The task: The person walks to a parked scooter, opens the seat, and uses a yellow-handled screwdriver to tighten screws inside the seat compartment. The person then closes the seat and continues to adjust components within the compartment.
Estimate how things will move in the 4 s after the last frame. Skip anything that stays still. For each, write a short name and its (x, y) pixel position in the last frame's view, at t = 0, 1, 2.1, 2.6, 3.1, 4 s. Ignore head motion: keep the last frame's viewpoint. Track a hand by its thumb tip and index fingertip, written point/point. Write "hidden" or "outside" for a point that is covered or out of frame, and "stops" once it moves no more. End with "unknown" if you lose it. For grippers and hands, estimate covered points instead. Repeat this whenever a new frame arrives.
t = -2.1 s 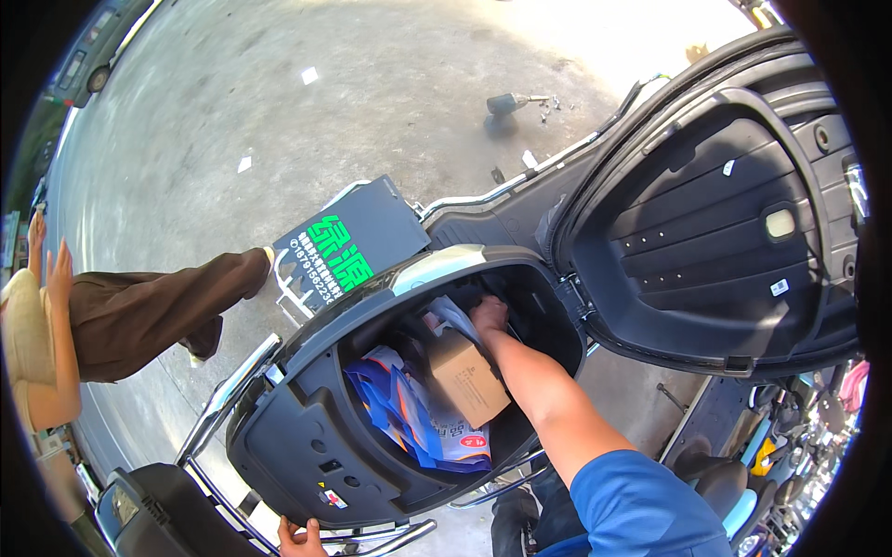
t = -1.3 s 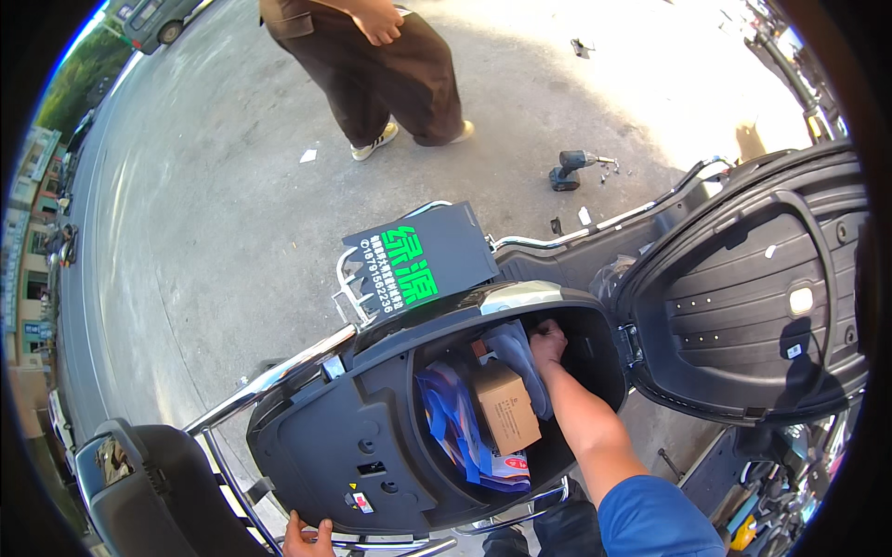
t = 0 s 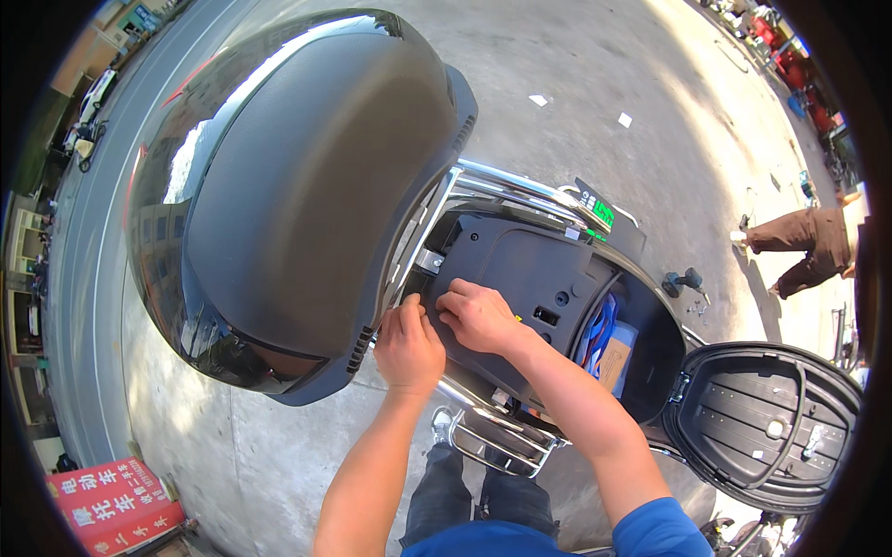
left hand: (424, 318)/(416, 295) (413, 318)/(406, 301) (384, 286)/(374, 263) (444, 343)/(437, 324) (483, 482)/(487, 463) (561, 467)/(561, 450)
right hand: (445, 317)/(440, 307) (422, 320)/(432, 316) (449, 349)/(459, 342) (502, 485)/(510, 477) (628, 504)/(624, 498) (730, 531)/(739, 535)

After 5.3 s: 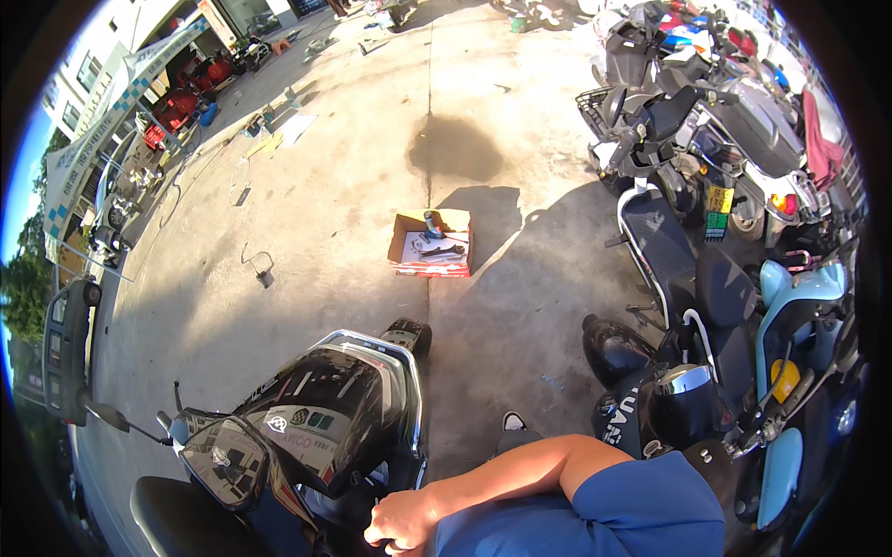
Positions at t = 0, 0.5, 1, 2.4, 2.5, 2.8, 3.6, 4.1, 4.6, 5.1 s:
yellow-handled screwdriver: hidden hidden (383, 209) (403, 235) (405, 230) (414, 206) (418, 309) (396, 409) (412, 469) (428, 517)
left hand: (429, 513)/(431, 514) (421, 442)/(423, 446) (397, 365)/(401, 371) (446, 346)/(455, 350) (448, 346)/(456, 351) (453, 337)/(464, 340) (495, 364)/(502, 369) (489, 514)/(492, 513) outside outside
right hand: (391, 549)/(385, 541) (381, 412)/(381, 410) (402, 289)/(408, 293) (426, 259)/(422, 250) (429, 253)/(425, 244) (440, 225)/(439, 217) (432, 306)/(420, 311) (408, 406)/(396, 420) (417, 456)/(405, 461) (435, 508)/(420, 504)

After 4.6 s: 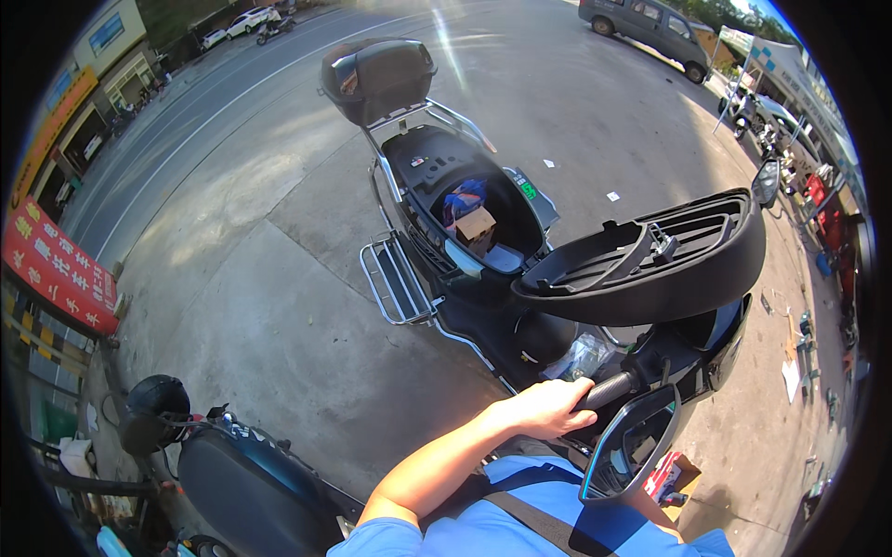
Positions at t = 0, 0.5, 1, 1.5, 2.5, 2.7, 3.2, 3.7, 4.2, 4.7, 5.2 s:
yellow-handled screwdriver: (595, 463) (538, 445) (482, 313) (465, 226) (406, 121) stops
left hand: (591, 418)/(582, 385) (500, 357)/(508, 352) (368, 209)/(370, 212) (375, 287)/(369, 289) (407, 171)/(409, 153) (408, 171)/(410, 153) (407, 170)/(409, 155) (407, 172)/(410, 164) (397, 187)/(405, 179) stops
right hand: (589, 459)/(589, 445) (534, 448)/(545, 437) (483, 323)/(493, 311) (454, 202)/(470, 194) (402, 119)/(404, 107) stops

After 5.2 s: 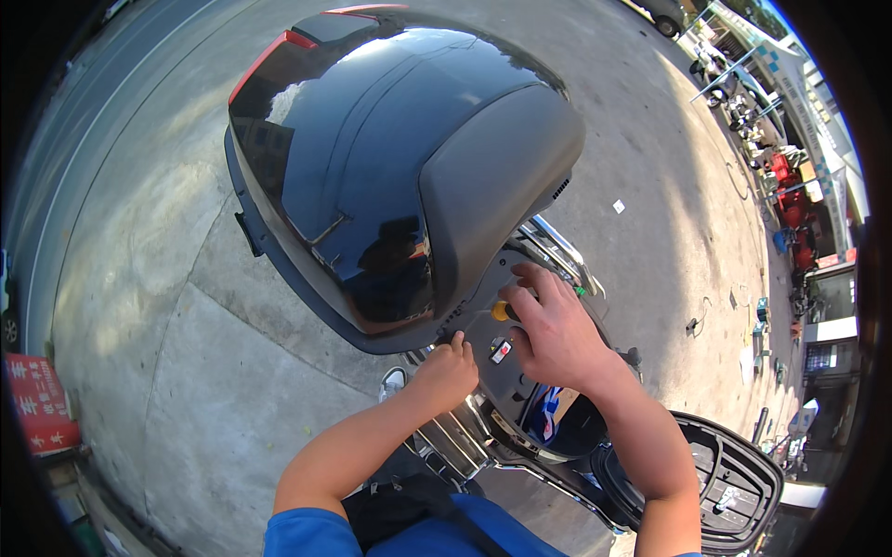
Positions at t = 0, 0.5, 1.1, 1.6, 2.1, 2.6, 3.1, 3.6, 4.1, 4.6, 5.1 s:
yellow-handled screwdriver: (503, 311) (504, 307) (503, 313) (564, 263) (558, 260) (559, 249) (548, 250) (547, 254) (550, 253) (553, 255) (546, 251)
left hand: (455, 376)/(459, 360) (456, 376)/(460, 360) (453, 379)/(460, 359) (450, 380)/(458, 358) (451, 380)/(460, 358) (451, 380)/(460, 358) (449, 378)/(459, 358) (452, 376)/(459, 357) (444, 379)/(457, 356) (447, 377)/(456, 356) (481, 334)/(473, 290)
right hand: (512, 326)/(514, 300) (511, 323)/(516, 297) (504, 332)/(519, 311) (569, 263)/(581, 254) (563, 260)/(576, 252) (569, 247)/(582, 242) (554, 248)/(555, 230) (554, 255)/(574, 250) (556, 252)/(571, 260) (556, 260)/(569, 260) (547, 262)/(558, 255)

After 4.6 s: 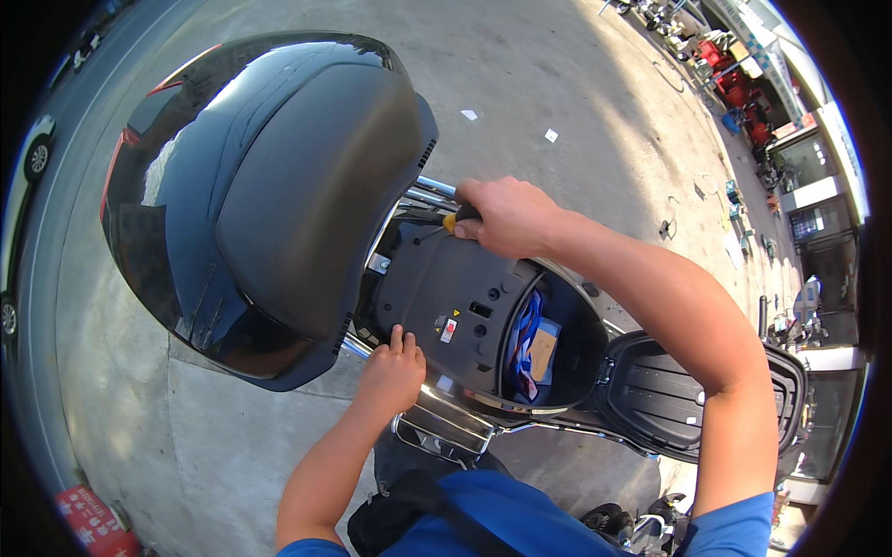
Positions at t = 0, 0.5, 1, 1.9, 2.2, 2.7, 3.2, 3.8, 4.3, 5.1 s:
left hand: (407, 371)/(410, 347) (422, 319)/(399, 278) (415, 278)/(397, 244) (411, 278)/(395, 247) (412, 278)/(395, 247) (408, 277)/(393, 247) (410, 277)/(396, 248) (405, 289)/(394, 249) (375, 309)/(378, 301) (389, 305)/(387, 284)
right hand: (457, 224)/(476, 219) (449, 230)/(463, 217) (444, 239)/(444, 219) (448, 224)/(466, 222) (448, 232)/(459, 220) (445, 233)/(460, 223) (441, 241)/(452, 221) (457, 236)/(456, 219) (426, 307)/(419, 284) (393, 319)/(381, 306)

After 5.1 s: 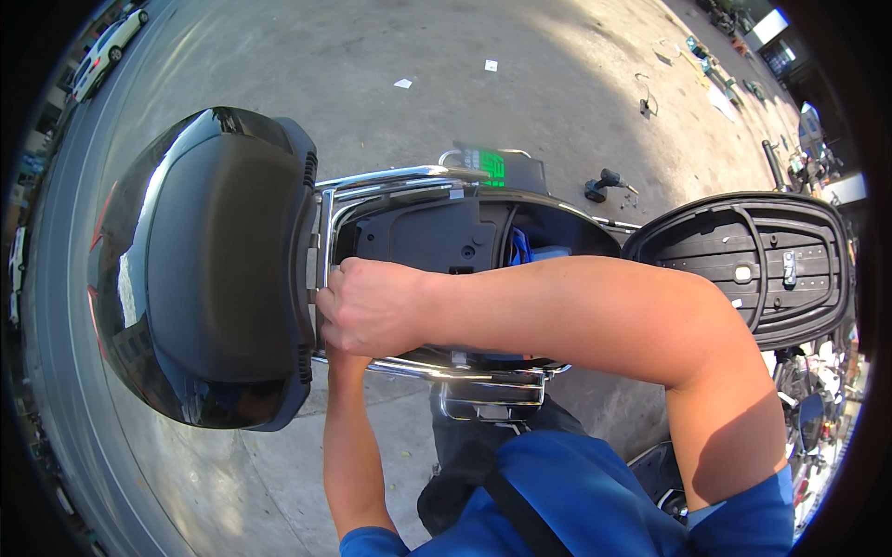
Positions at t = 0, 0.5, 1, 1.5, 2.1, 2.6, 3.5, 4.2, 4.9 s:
yellow-handled screwdriver: hidden hidden (588, 272) (611, 314) (594, 302) (581, 311) stops
translucent blue plastic pouch: (551, 255) (551, 255) (551, 255) (638, 257) (583, 270) (564, 257) (539, 258) (547, 265) (590, 238)
small brown cardboard box: (550, 288) (550, 288) (550, 288) (550, 288) (534, 292) (562, 269) (562, 269) (562, 269) (564, 280)
left hand: (375, 306)/(364, 287) (372, 306)/(361, 289) (371, 313)/(362, 298) (565, 291)/(569, 283) (524, 295)/(515, 295) (534, 270)/(525, 263) (505, 265)/(505, 263) (530, 309)/(519, 302) (533, 284)/(527, 278)
right hand: (359, 326)/(345, 318) (357, 314)/(350, 298) (594, 285)/(609, 263) (604, 318)/(616, 311) (586, 309)/(596, 302) (577, 318)/(585, 310) stops

